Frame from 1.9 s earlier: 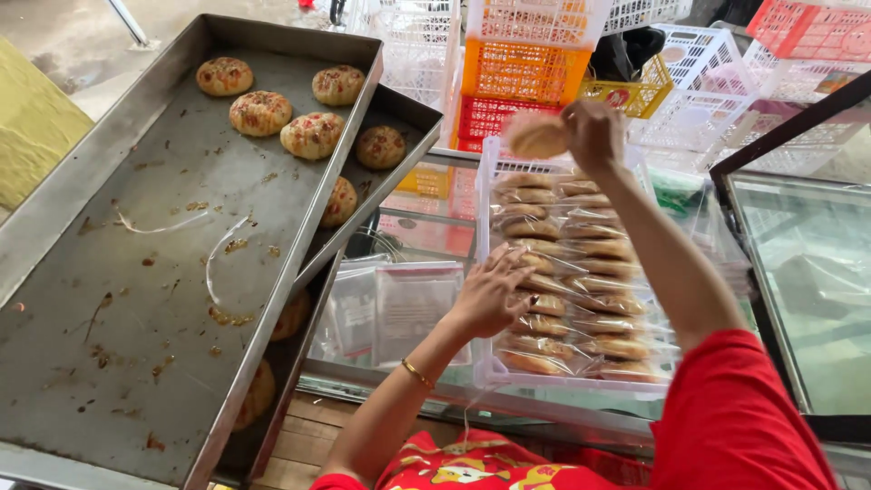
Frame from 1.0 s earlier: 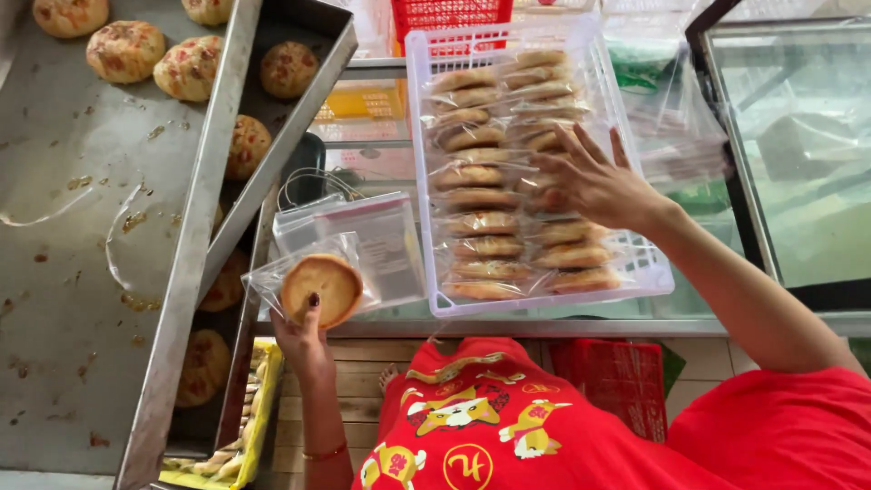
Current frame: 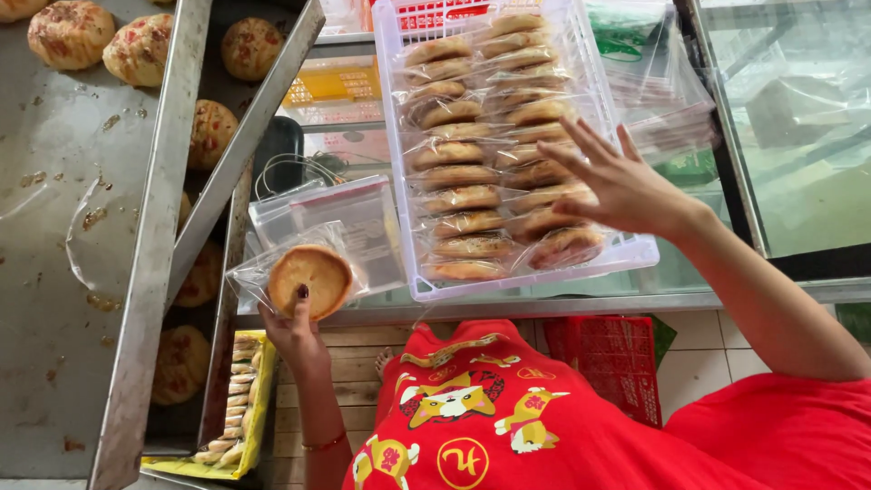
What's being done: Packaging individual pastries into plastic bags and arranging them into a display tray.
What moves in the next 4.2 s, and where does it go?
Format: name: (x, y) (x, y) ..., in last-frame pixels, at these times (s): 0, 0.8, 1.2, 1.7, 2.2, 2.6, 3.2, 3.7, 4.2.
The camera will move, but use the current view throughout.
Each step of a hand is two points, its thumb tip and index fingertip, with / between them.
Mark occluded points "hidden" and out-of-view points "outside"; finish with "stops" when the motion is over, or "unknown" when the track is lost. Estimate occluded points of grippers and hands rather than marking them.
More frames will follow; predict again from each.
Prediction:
right hand: (557, 230)/(537, 168) (496, 313)/(455, 265) (492, 276)/(453, 227) (487, 217)/(452, 178) (475, 163)/(449, 132) (466, 133)/(443, 105) (444, 115)/(418, 79) (451, 217)/(413, 153) (545, 232)/(506, 153)

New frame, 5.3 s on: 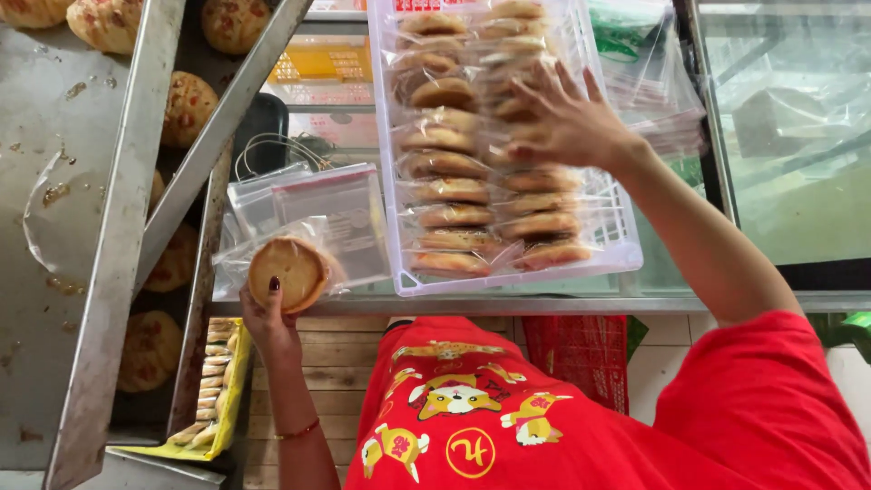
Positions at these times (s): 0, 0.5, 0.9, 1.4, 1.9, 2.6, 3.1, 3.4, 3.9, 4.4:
right hand: (515, 162)/(516, 85) (530, 146)/(532, 77) (619, 250)/(602, 212) (583, 226)/(562, 205) (617, 253)/(573, 252) (586, 198)/(561, 195) (566, 148)/(543, 146) (583, 104)/(533, 120) (588, 59)/(530, 68) (569, 55)/(524, 62)

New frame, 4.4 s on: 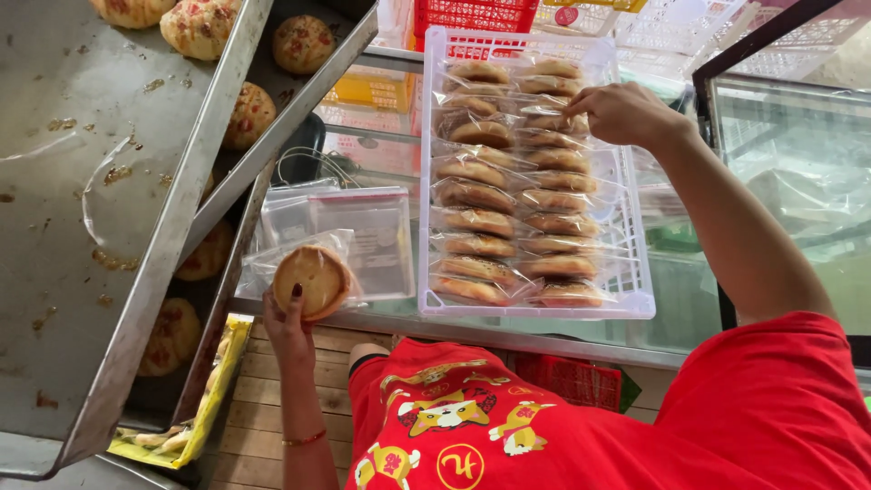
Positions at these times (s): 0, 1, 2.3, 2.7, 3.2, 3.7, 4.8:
round pastry in a clear plastic bag: (310, 282) (312, 283) (311, 282) (315, 269) (327, 219) (330, 216) (336, 218)
left hand: (297, 292)/(285, 280) (298, 292)/(286, 279) (298, 291)/(288, 278) (300, 281)/(288, 267) (310, 225)/(300, 210) (318, 223)/(307, 209) (324, 225)/(313, 208)
right hand: (605, 117)/(562, 118) (604, 119)/(564, 122) (606, 270)/(570, 262) (588, 284)/(569, 258) (559, 278)/(549, 263) (562, 248)/(559, 230) (552, 187)/(552, 168)

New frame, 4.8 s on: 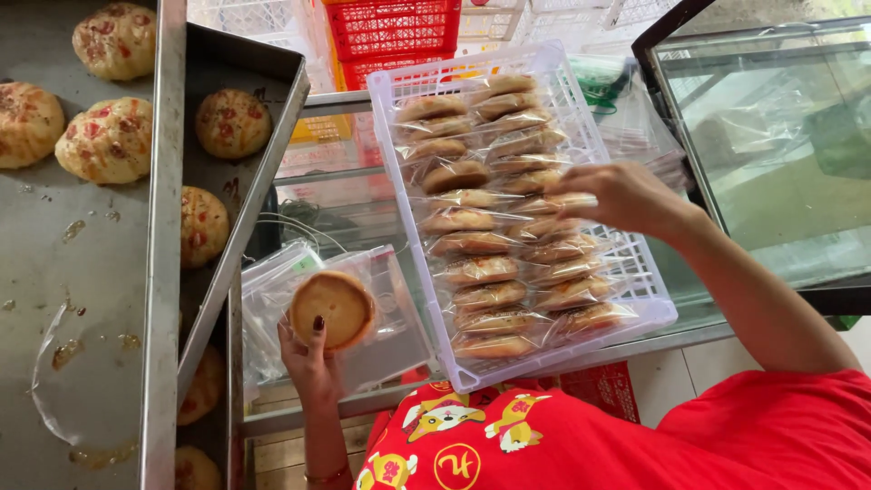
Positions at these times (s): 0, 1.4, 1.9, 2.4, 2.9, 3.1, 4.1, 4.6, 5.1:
round pastry in a clear plastic bag: (331, 310) (485, 80) (437, 74) (444, 97) (442, 105) (436, 104) (446, 106) (441, 101) (441, 101)
left hand: (319, 322)/(298, 303) (422, 142)/(379, 103) (453, 143)/(442, 116) (436, 115)/(433, 115) (438, 125)/(438, 107) (444, 183)/(437, 168) (419, 100)/(414, 106) (455, 141)/(453, 100) (445, 120)/(440, 90)
right hand: (560, 218)/(552, 196) (526, 100)/(513, 52) (468, 77)/(451, 40) (446, 98)/(423, 82) (446, 106)/(423, 85) (478, 174)/(474, 162) (469, 96)/(467, 92) (530, 86)/(531, 78) (527, 86)/(519, 79)

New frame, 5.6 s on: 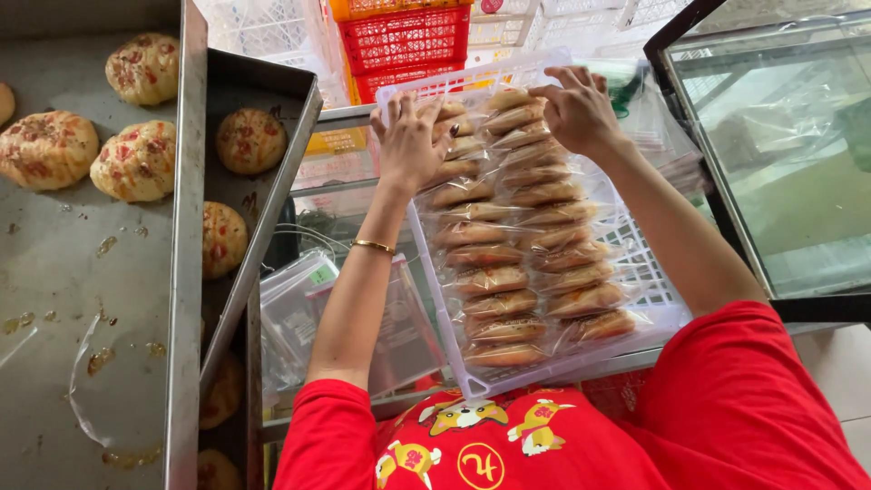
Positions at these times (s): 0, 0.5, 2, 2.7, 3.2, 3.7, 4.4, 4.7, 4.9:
right hand: (550, 103)/(535, 93) (532, 110)/(535, 91) (545, 180)/(530, 89) (554, 201)/(528, 113) (563, 223)/(528, 132) (558, 248)/(520, 153) (578, 273)/(540, 175) (577, 286)/(538, 190) (585, 302)/(541, 201)

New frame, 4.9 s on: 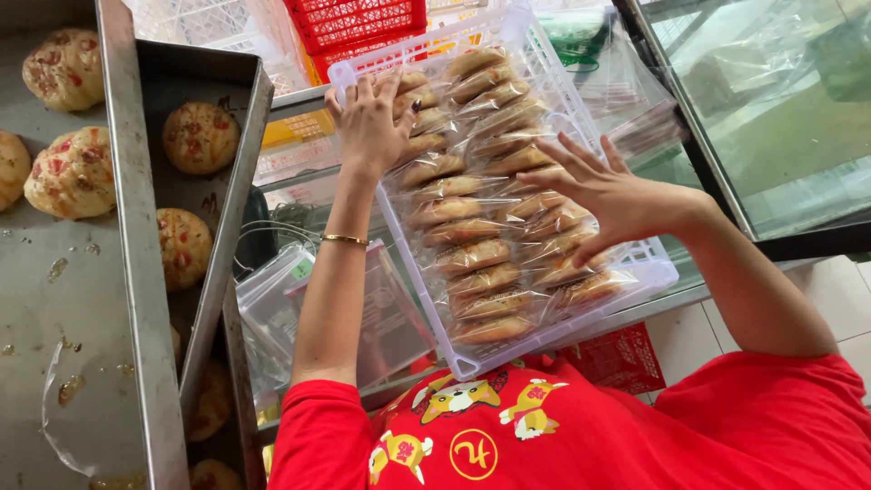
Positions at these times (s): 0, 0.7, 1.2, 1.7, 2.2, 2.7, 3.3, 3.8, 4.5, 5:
left hand: (410, 112)/(395, 67) (424, 127)/(405, 75) (464, 325)/(466, 229) (463, 329)/(447, 241) (462, 327)/(446, 247) stops
right hand: (571, 272)/(516, 174) (561, 338)/(515, 285) (537, 370)/(495, 316) (515, 329)/(485, 284) (501, 304)/(472, 256) (488, 279)/(453, 232) (475, 254)/(447, 198) (464, 227)/(444, 172) (422, 190)/(414, 144) (419, 160)/(418, 117)

